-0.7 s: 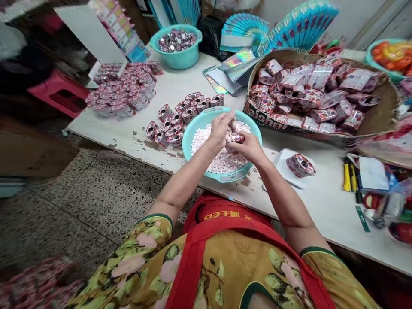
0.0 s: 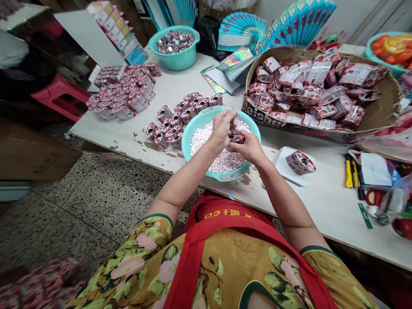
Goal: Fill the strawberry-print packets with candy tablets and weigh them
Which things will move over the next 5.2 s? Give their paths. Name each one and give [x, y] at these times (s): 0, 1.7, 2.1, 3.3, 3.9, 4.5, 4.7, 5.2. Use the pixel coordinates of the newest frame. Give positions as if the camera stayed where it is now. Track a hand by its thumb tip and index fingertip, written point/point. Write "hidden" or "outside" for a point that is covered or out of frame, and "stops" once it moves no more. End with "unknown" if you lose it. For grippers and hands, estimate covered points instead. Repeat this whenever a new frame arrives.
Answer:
strawberry-print packet: [301, 162] [250, 132] [290, 151] hidden [169, 146] stops
strawberry-print packet: [236, 137] [306, 163] [304, 163] [299, 163] [297, 165] [297, 165] [300, 164] [269, 168]
left hand: [239, 102]/[238, 115] [251, 112]/[250, 121] [294, 130]/[289, 140] unknown
right hand: [226, 145]/[230, 138] [307, 151]/[311, 140] [295, 156]/[293, 149] [293, 167]/[305, 162] [319, 204]/[326, 204] [306, 192]/[317, 187] [297, 170]/[311, 165] [269, 175]/[273, 165]

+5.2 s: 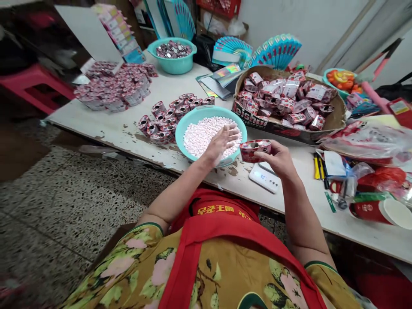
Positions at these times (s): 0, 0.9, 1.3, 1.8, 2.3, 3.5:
strawberry-print packet: [255, 150] [234, 118] [223, 120] [279, 156] stops
left hand: [231, 126]/[237, 130] [229, 103]/[234, 108] [223, 100]/[225, 106] [216, 120]/[212, 125] [220, 120]/[219, 123] [214, 127]/[215, 128]
right hand: [255, 153]/[258, 147] [233, 113]/[239, 118] [222, 117]/[229, 123] [271, 151]/[279, 157] [287, 196]/[294, 207] unknown

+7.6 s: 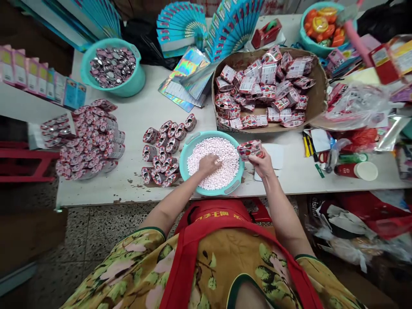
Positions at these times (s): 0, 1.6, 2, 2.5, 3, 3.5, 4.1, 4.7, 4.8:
strawberry-print packet: [250, 149] hidden hidden hidden [224, 168] [211, 161] [217, 161] [222, 163] [222, 163]

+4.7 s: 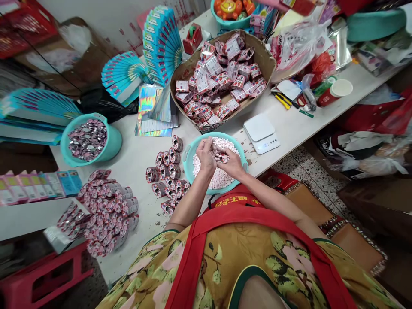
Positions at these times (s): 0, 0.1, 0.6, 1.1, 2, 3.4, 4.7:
strawberry-print packet: [221, 156] [222, 156] [225, 155] [265, 124] stops
left hand: [212, 136]/[213, 145] [212, 135]/[215, 143] [222, 136]/[223, 141] [225, 147]/[223, 146] [210, 148]/[212, 153] [212, 139]/[214, 144] [218, 135]/[221, 139]
right hand: [216, 162]/[218, 154] [217, 161]/[219, 153] [220, 158]/[221, 152] [261, 124]/[264, 120] unknown

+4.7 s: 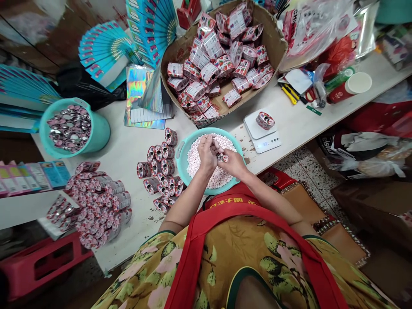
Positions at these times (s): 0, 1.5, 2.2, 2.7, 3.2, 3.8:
strawberry-print packet: [221, 156] [262, 159] [282, 159] [280, 160] [271, 163] [261, 161]
left hand: [214, 134]/[217, 138] [244, 132]/[240, 132] [265, 119]/[269, 118] [267, 118]/[267, 116] [220, 153]/[218, 152] [224, 155]/[223, 154]
right hand: [219, 161]/[220, 158] [258, 162]/[259, 154] [279, 159]/[280, 155] [277, 161]/[277, 156] [267, 164]/[268, 158] [255, 164]/[258, 156]

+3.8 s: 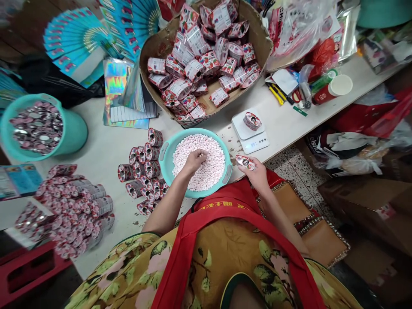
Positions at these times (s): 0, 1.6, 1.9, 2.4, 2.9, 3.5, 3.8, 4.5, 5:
strawberry-print packet: [252, 121] [252, 121] [253, 120] [230, 146] [227, 167] [238, 170] [255, 165] [265, 166] [260, 171]
strawberry-print packet: [245, 162] [246, 157] [275, 140] [251, 119] [251, 119] [251, 119] [251, 119] [256, 120] [256, 118]
right hand: [239, 166]/[243, 157] [242, 159]/[243, 150] [269, 140]/[274, 135] [242, 138]/[248, 123] [227, 168]/[228, 165] [234, 176]/[238, 164] [250, 171]/[255, 163] [261, 169]/[264, 163] [256, 175]/[260, 168]

